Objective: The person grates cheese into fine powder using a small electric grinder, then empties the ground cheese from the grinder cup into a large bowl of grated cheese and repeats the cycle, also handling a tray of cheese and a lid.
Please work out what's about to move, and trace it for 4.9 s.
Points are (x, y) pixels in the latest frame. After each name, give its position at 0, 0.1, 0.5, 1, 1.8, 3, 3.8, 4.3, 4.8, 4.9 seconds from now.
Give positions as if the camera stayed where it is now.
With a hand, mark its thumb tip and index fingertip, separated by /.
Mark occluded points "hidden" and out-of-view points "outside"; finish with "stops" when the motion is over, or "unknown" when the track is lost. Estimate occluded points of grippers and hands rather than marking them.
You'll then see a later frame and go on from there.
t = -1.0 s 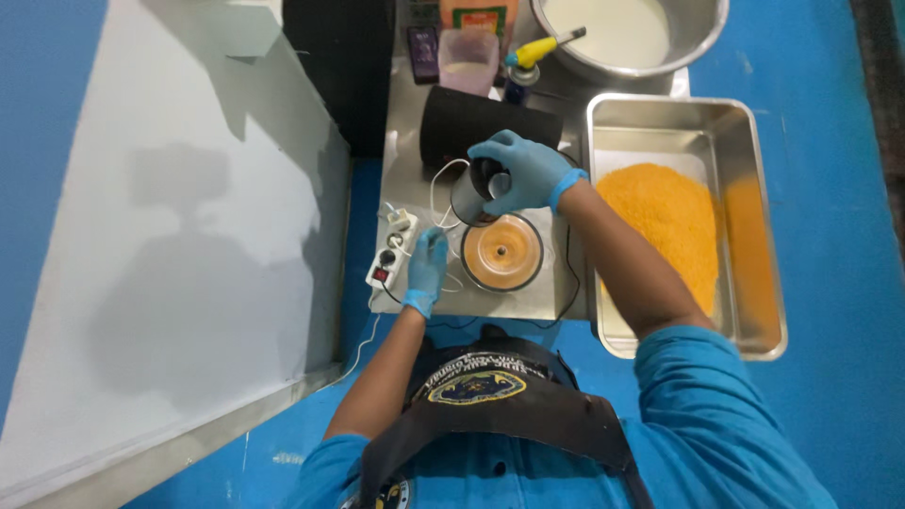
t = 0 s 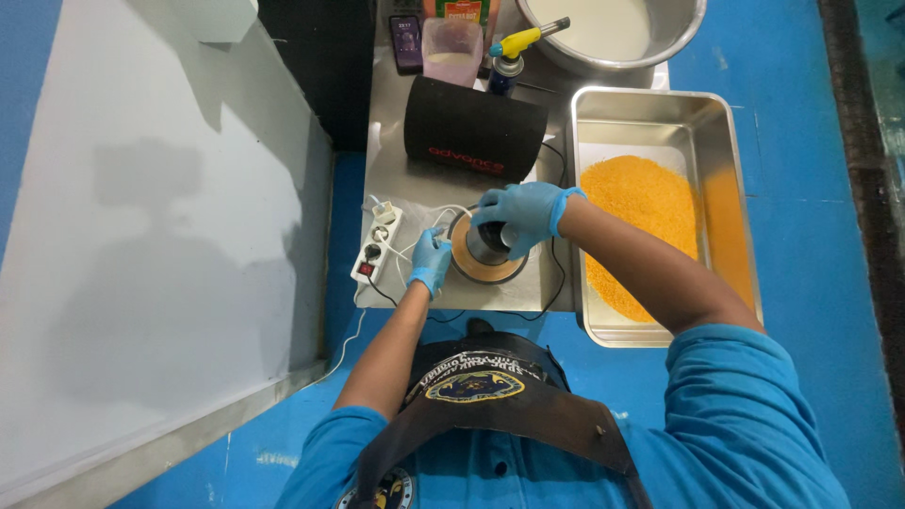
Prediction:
left hand: (449, 236)/(443, 222) (451, 236)/(445, 221) (450, 235)/(443, 222) (453, 228)/(437, 207) (485, 219)/(493, 199) (486, 220)/(496, 196) (489, 219)/(503, 196) (486, 216)/(496, 191) stops
right hand: (517, 258)/(476, 225) (507, 258)/(477, 215) (482, 255)/(488, 205) (506, 224)/(505, 192) (500, 242)/(502, 218) (495, 242)/(504, 212) (498, 239)/(508, 214) (496, 237)/(505, 212) stops

